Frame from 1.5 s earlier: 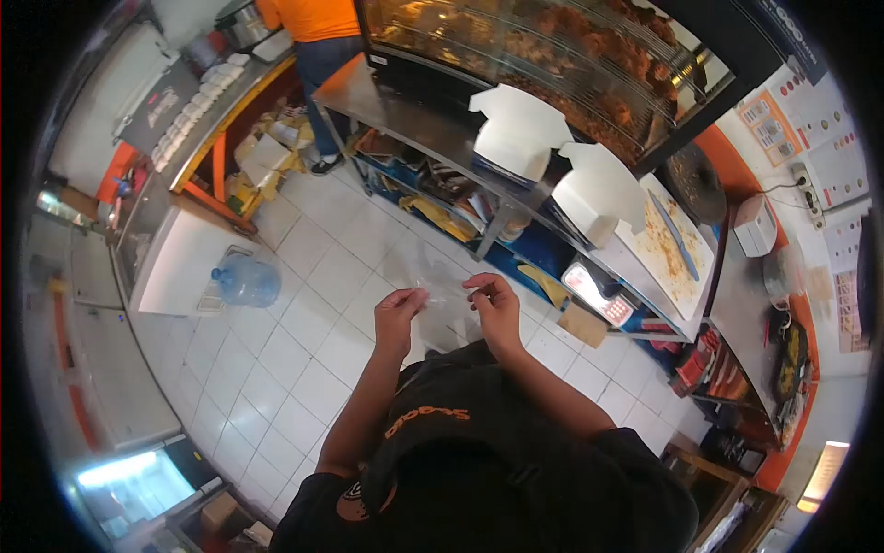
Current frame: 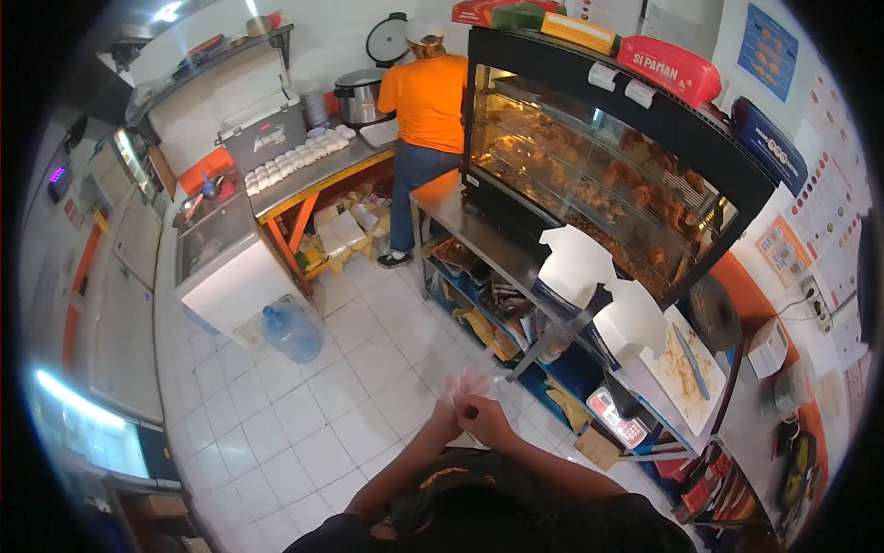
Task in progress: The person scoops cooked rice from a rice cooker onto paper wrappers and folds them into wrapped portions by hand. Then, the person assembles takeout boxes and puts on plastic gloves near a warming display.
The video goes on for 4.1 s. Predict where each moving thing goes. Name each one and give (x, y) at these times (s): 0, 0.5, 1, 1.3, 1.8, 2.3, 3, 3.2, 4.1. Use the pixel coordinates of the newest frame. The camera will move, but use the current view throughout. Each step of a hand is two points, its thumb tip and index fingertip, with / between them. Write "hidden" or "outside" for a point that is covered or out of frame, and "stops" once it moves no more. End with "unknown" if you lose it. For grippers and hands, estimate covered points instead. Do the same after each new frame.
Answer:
red takeout box with white interior: hidden hidden hidden hidden hidden (707, 70) (714, 54) (701, 21) (486, 303)
left hand: (447, 375)/(475, 371) (461, 383)/(465, 366) (413, 376)/(416, 365) (408, 376)/(419, 372) (694, 107)/(697, 101) (718, 74)/(708, 76) (709, 39)/(703, 30) (702, 10)/(695, 8) (491, 299)/(490, 311)
right hand: (458, 418)/(464, 414) (456, 417)/(460, 410) (456, 418)/(452, 411) (645, 302)/(645, 296) (666, 297)/(668, 290) (675, 358)/(674, 355) (664, 344)/(662, 341) (657, 330)/(656, 328) (499, 292)/(494, 280)

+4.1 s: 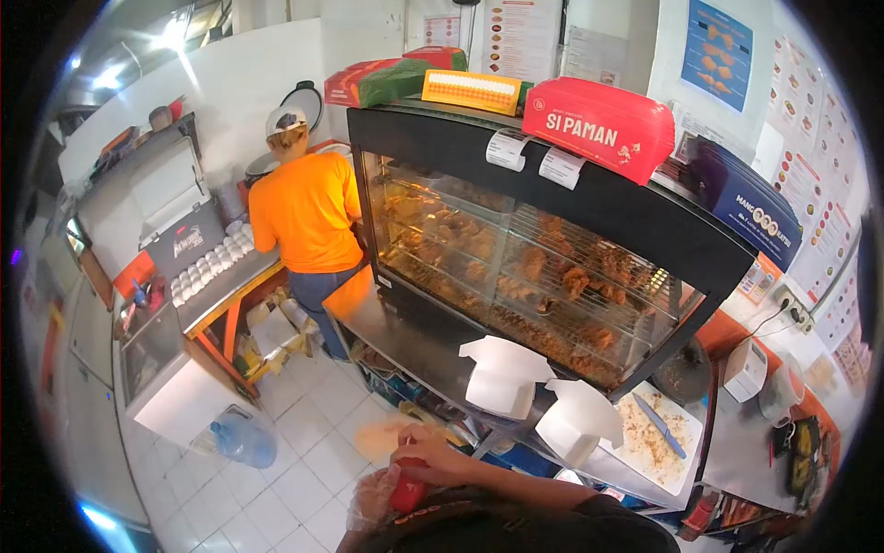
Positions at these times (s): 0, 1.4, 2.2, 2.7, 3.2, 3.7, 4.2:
red takeout box with white interior: (398, 463) (399, 423) (414, 422) (407, 357) (433, 338) stops
sliding glass display door: (580, 297) (580, 297) (580, 297) (588, 304) (529, 274) (521, 271) (521, 271)
piece of fried chicken: (575, 281) (575, 281) (575, 281) (575, 281) (575, 281) (585, 294) (619, 316)
left hand: (397, 471)/(401, 475) (377, 413)/(375, 404) (420, 413)/(419, 391) (384, 352)/(378, 351) (416, 317)/(416, 319) (598, 297)/(585, 297) (624, 314)/(624, 305)
right hand: (402, 468)/(394, 454) (404, 471)/(410, 449) (441, 419)/(454, 408) (597, 330)/(622, 357) (535, 338)/(548, 325) (645, 450)/(641, 435) (665, 470)/(665, 456)

